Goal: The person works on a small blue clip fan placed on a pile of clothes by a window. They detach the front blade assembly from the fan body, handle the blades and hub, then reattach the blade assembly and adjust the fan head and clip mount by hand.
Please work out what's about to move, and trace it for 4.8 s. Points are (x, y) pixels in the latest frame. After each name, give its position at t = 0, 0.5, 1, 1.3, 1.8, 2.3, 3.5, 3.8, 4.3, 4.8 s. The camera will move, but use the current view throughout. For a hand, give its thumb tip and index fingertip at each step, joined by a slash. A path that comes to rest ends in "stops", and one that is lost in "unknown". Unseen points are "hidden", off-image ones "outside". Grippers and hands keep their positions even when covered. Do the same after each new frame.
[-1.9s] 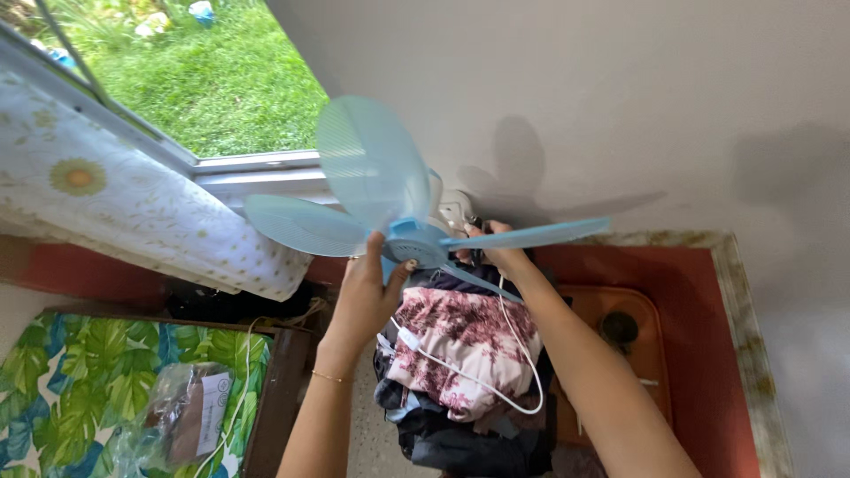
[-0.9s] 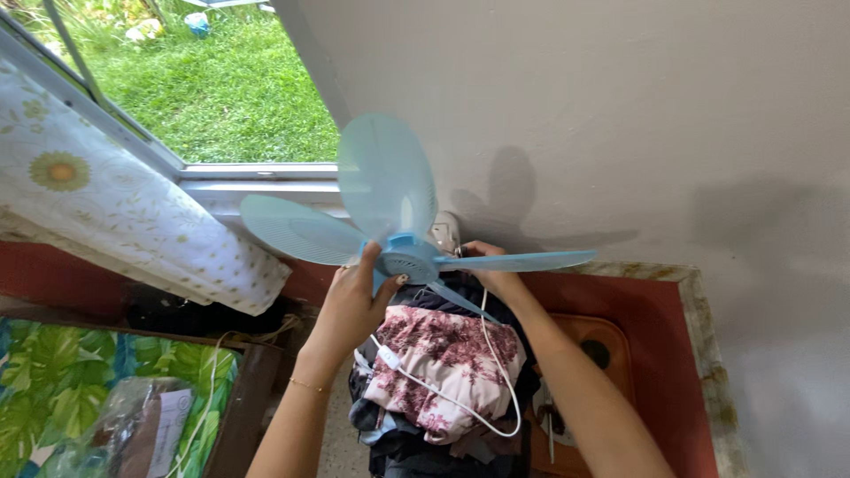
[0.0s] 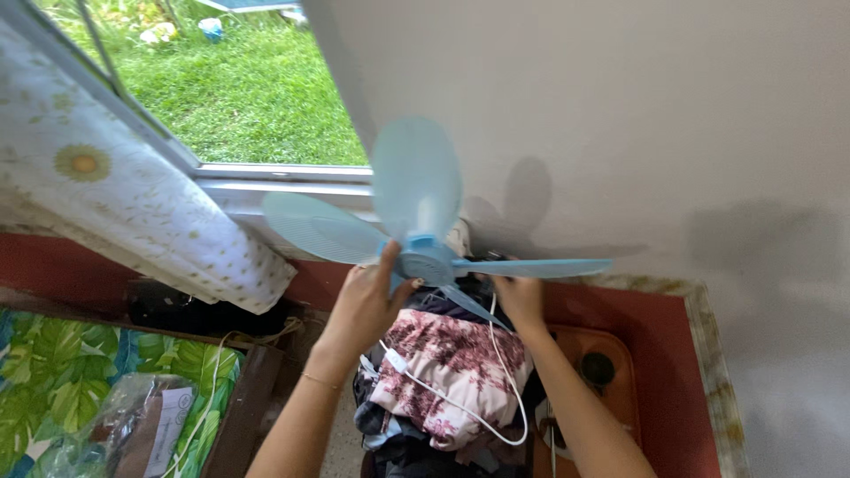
blue and white clip fan: (428, 252) (431, 254) (431, 254) (431, 254) (434, 255) (465, 246) (486, 275) (498, 280) (500, 278) (487, 274)
small black folding multi-tool: (493, 259) (542, 342) (447, 366) (424, 388) (370, 367) (373, 301) (475, 294) (502, 293) (509, 298) hidden
left hand: (414, 281)/(400, 234) (420, 334)/(406, 290) (421, 401)/(425, 348) (405, 405)/(413, 374) (378, 382)/(379, 359) (381, 313)/(384, 296) (492, 311)/(497, 288) (505, 308)/(505, 288) (514, 309)/(515, 294) (508, 296)/(512, 283)
right hand: (488, 265)/(491, 261) (529, 343)/(550, 324) (438, 367)/(458, 359) (418, 394)/(443, 387) (478, 299)/(517, 249) (499, 274)/(536, 226) (535, 342)/(551, 293) (546, 347)/(563, 297) (551, 346)/(566, 297) (539, 336)/(550, 290)

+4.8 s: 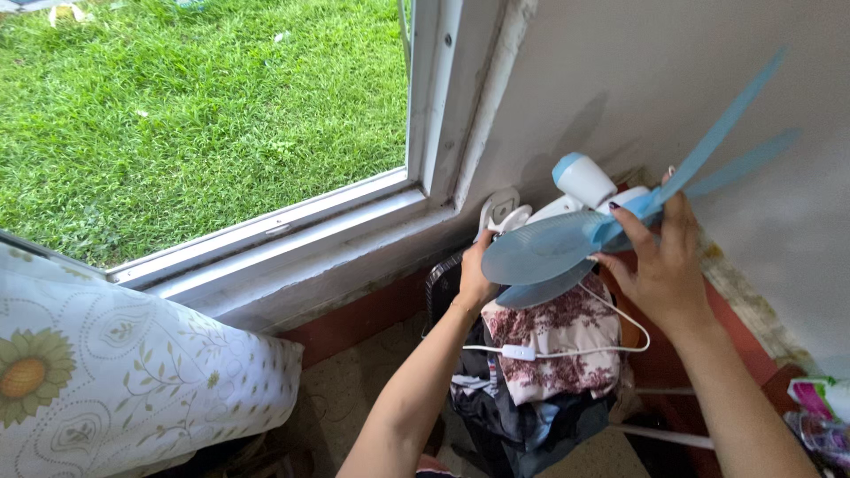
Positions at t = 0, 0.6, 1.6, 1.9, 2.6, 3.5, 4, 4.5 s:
blue and white clip fan: (611, 216) (622, 195) (622, 202) (627, 196) (641, 204) (655, 201) stops
left hand: (510, 245)/(501, 233) (506, 235)/(495, 226) (509, 233)/(494, 235) (513, 233)/(499, 226) (527, 233)/(508, 222) (537, 234)/(517, 227) (535, 235)/(511, 227) (538, 231)/(515, 233)
right hand: (595, 257)/(618, 210) (602, 244)/(628, 196) (598, 245)/(629, 195) (601, 241)/(633, 190) (619, 243)/(650, 193) (632, 241)/(661, 192) stops

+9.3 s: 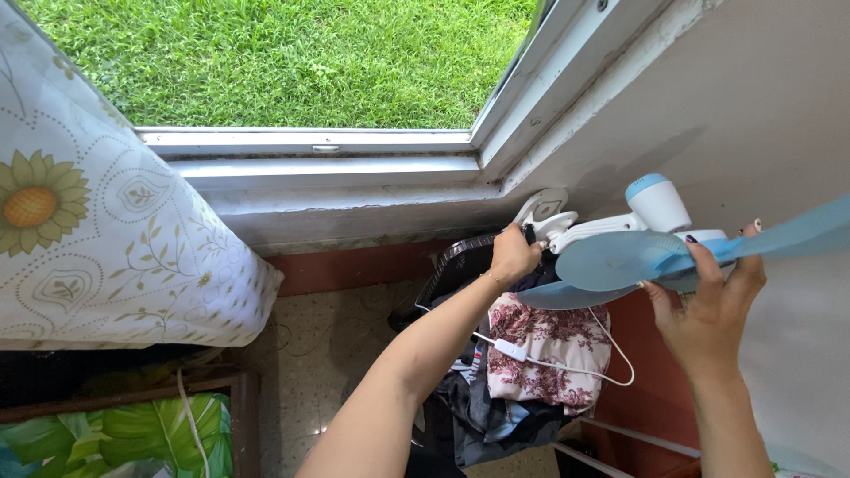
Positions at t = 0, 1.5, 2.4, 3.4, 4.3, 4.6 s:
blue and white clip fan: (675, 246) (672, 240) (658, 241) (648, 241) (658, 241) (659, 239)
small black folding multi-tool: (529, 235) (525, 233) (518, 228) (508, 226) (515, 231) (511, 233)
left hand: (544, 242)/(522, 233) (541, 239)/(525, 240) (533, 236)/(510, 232) (529, 240)/(507, 231) (532, 245)/(519, 244) (527, 241)/(526, 250)
right hand: (642, 283)/(690, 243) (640, 279)/(690, 239) (627, 275)/(676, 238) (614, 272)/(663, 235) (623, 275)/(672, 235) (624, 274)/(672, 235)

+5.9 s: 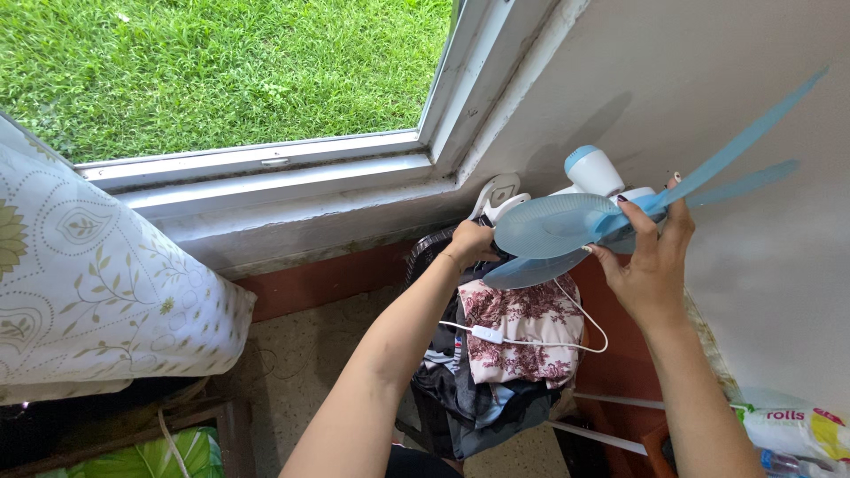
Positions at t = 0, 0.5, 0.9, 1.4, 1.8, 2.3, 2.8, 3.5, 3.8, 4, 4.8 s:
blue and white clip fan: (615, 211) (620, 215) (622, 213) (622, 215) (626, 216) (629, 219) stops
small black folding multi-tool: (485, 223) (486, 226) (486, 226) (489, 228) (487, 229) (469, 216) stops
left hand: (502, 229)/(494, 235) (503, 233)/(498, 241) (503, 233)/(495, 243) (501, 235)/(486, 214) (501, 228)/(499, 238) (476, 221)/(463, 212) (479, 219)/(466, 215) (482, 220)/(468, 223) (480, 220)/(466, 223) (481, 219)/(466, 221) (482, 214)/(472, 226)
right hand: (589, 249)/(624, 204) (593, 253)/(628, 209) (593, 252)/(631, 207) (594, 251)/(632, 208) (598, 253)/(637, 209) (602, 256)/(640, 210) (606, 258)/(643, 214) stops

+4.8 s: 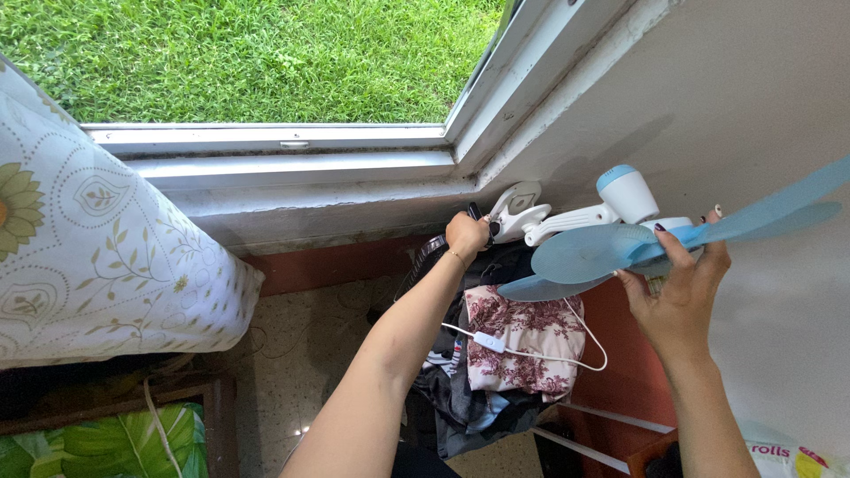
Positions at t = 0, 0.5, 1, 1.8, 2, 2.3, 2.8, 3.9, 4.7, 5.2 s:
blue and white clip fan: (645, 238) (644, 238) (636, 237) (644, 236) (647, 235) (642, 236) (635, 243) (624, 232) (630, 229) (609, 232)
small black folding multi-tool: (475, 214) (477, 212) (473, 212) (479, 212) (478, 214) (475, 209) (490, 211) (550, 198) (554, 199) (534, 196)
left hand: (490, 213)/(478, 225) (489, 216)/(472, 217) (486, 215)/(469, 213) (488, 217)/(473, 213) (489, 215)/(477, 223) (487, 216)/(471, 214) (501, 218)/(493, 207) (553, 222)/(544, 202) (562, 224)/(552, 201) (536, 216)/(532, 201)
right hand: (616, 271)/(660, 233) (615, 271)/(660, 233) (609, 272)/(653, 234) (617, 271)/(662, 231) (618, 271)/(665, 229) (617, 272)/(662, 234) (609, 275)/(651, 238) (595, 265)/(638, 226) (599, 265)/(642, 225) (590, 288)/(654, 276)

